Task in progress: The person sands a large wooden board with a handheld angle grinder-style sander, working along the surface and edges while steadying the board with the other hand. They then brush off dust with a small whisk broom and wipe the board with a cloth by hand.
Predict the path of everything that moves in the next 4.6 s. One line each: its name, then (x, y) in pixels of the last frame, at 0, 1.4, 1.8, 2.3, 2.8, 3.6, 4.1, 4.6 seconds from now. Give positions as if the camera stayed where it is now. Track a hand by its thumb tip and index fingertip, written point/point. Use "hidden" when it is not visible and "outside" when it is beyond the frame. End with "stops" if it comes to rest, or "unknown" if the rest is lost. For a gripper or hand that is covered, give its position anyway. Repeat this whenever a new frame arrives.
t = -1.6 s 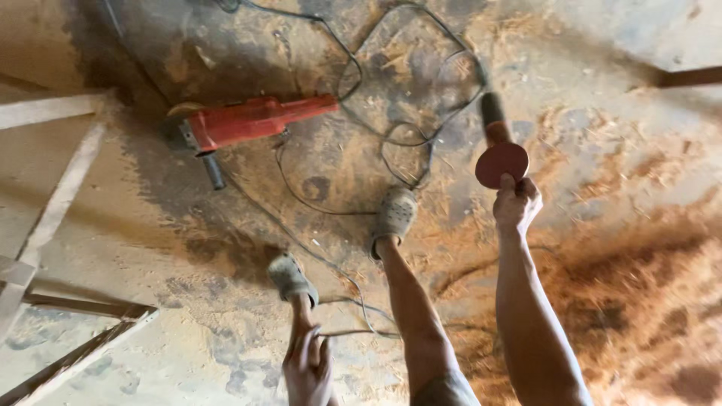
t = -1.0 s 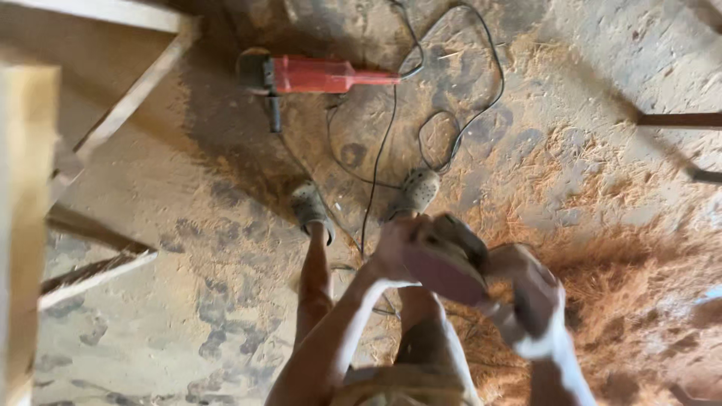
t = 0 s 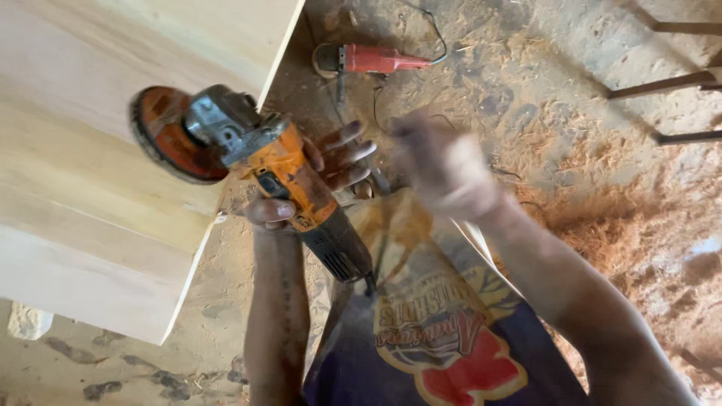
orange angle grinder sander: (282, 175) (315, 329) (231, 239) (280, 42) (246, 177) outside outside outside
left hand: (281, 211)/(300, 161) (346, 361)/(325, 295) (274, 250)/(239, 196) (307, 87)/(309, 22) (249, 192)/(227, 159) outside outside outside
right hand: (430, 158)/(421, 142) (521, 148)/(533, 142) (526, 53)/(544, 45) outside outside outside outside outside

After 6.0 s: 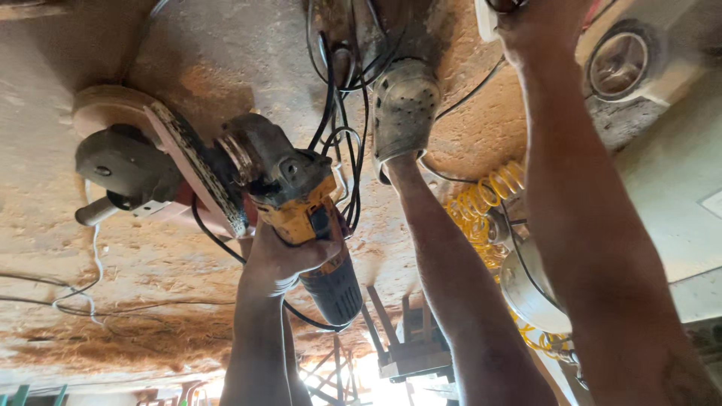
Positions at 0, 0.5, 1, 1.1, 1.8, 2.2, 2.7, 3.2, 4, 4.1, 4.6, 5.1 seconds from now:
orange angle grinder sander: (299, 214) (300, 209) (332, 183) (335, 184) (525, 386) hidden outside hidden hidden hidden hidden hidden
left hand: (333, 249)/(331, 218) (333, 242)/(328, 210) (362, 224)/(355, 183) (366, 227)/(359, 186) outside outside outside outside unknown

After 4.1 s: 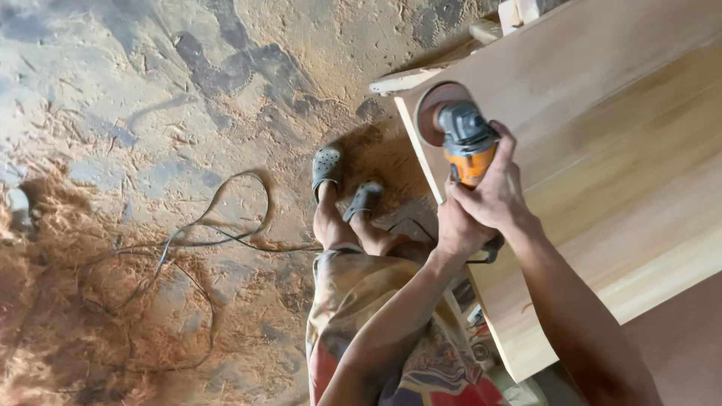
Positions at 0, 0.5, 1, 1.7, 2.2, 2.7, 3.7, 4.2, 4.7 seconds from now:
orange angle grinder sander: (470, 160) (491, 141) (516, 130) (560, 94) (451, 212) (525, 173) (460, 180) (547, 120) (461, 157)
left hand: (503, 220)/(479, 189) (525, 199)/(508, 174) (518, 198)/(500, 169) (563, 172)/(542, 142) (476, 235)/(473, 224) (532, 238)/(509, 226) (528, 206)/(502, 200) (556, 195)/(534, 189) (501, 204)/(480, 189)
right hand: (452, 182)/(498, 122) (478, 156)/(519, 95) (490, 147)/(547, 99) (528, 114)/(591, 66) (457, 223)/(490, 170) (510, 189)/(563, 147) (480, 190)/(499, 138) (520, 139)/(587, 87) (457, 172)/(496, 114)

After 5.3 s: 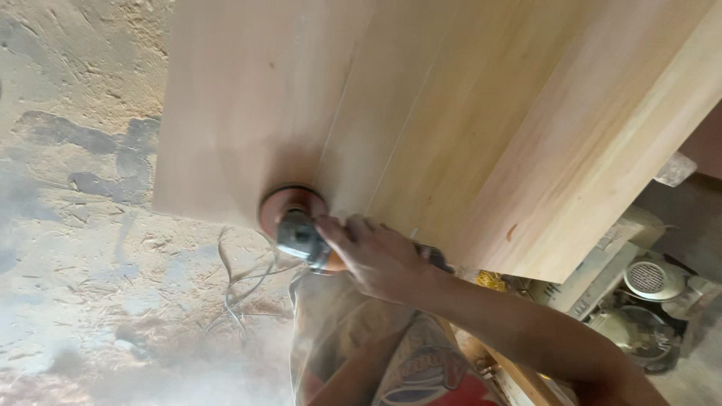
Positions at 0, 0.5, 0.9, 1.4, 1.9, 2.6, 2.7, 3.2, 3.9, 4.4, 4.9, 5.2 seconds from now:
orange angle grinder sander: (327, 255) (504, 65) (428, 199) (398, 201) (423, 100) (476, 171) (457, 216) (431, 201) (471, 241) (498, 229) (595, 170) (537, 246)
left hand: (406, 238)/(397, 226) (532, 152)/(494, 127) (516, 227)/(494, 209) (485, 218)/(448, 198) (487, 178)/(452, 156) (532, 219)/(508, 200) (526, 235)/(501, 214) (505, 232)/(481, 213) (542, 265)/(514, 240) (558, 259)/(536, 237) (614, 228)/(581, 206) (587, 265)/(569, 242)
right hand: (347, 260)/(328, 212) (466, 116)/(517, 45) (444, 218)/(444, 162) (412, 225)/(410, 167) (405, 149)/(422, 93) (465, 201)/(491, 154) (456, 234)/(463, 188) (442, 222)/(447, 176) (470, 256)/(472, 211) (498, 250)/(513, 207) (563, 203)/(614, 165) (538, 258)/(550, 211)

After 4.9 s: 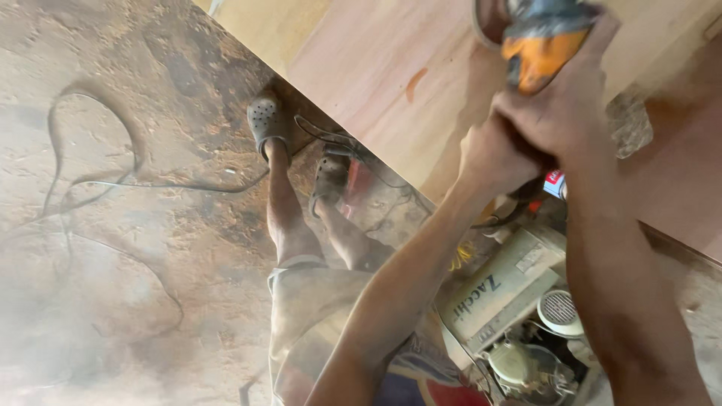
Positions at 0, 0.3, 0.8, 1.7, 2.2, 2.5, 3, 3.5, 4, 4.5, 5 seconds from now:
orange angle grinder sander: (541, 56) (447, 169) (427, 175) (492, 226) (519, 225) (501, 245) (578, 257) (479, 353) (375, 340) (174, 306) outside
left hand: (545, 165)/(513, 139) (501, 204)/(487, 175) (481, 213)/(463, 186) (540, 280)/(520, 248) (543, 290)/(528, 246) (547, 303)/(521, 257) (490, 276)/(503, 236) (295, 108)/(339, 71) outside outside outside
right hand: (492, 99)/(571, 19) (444, 188)/(474, 112) (424, 196)/(456, 120) (481, 243)/(516, 195) (506, 243)/(556, 198) (499, 255)/(530, 211) (547, 252)/(577, 240) (466, 344)/(485, 341) (369, 335)/(392, 321) (220, 335)/(230, 293) outside

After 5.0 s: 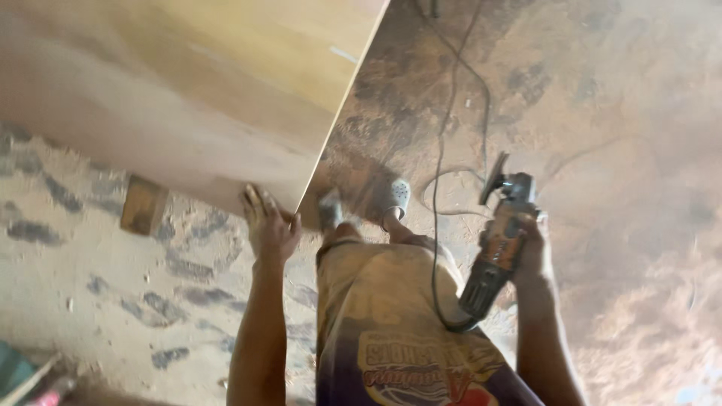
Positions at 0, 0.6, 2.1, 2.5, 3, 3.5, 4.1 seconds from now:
orange angle grinder sander: (504, 242) (427, 355) (349, 314) (315, 284) (304, 273) (325, 230) (360, 158)
left hand: (298, 214)/(259, 189) (305, 228)/(292, 217) (265, 216)/(268, 215) (298, 180)/(308, 158) (299, 160)/(307, 136) (298, 164)/(303, 140) (297, 168)/(302, 147)
right hand: (521, 216)/(503, 206) (461, 357)/(451, 325) (370, 298)/(359, 288) (331, 260)/(326, 256) (315, 246)/(319, 246) (340, 204)/(338, 208) (373, 125)/(367, 129)

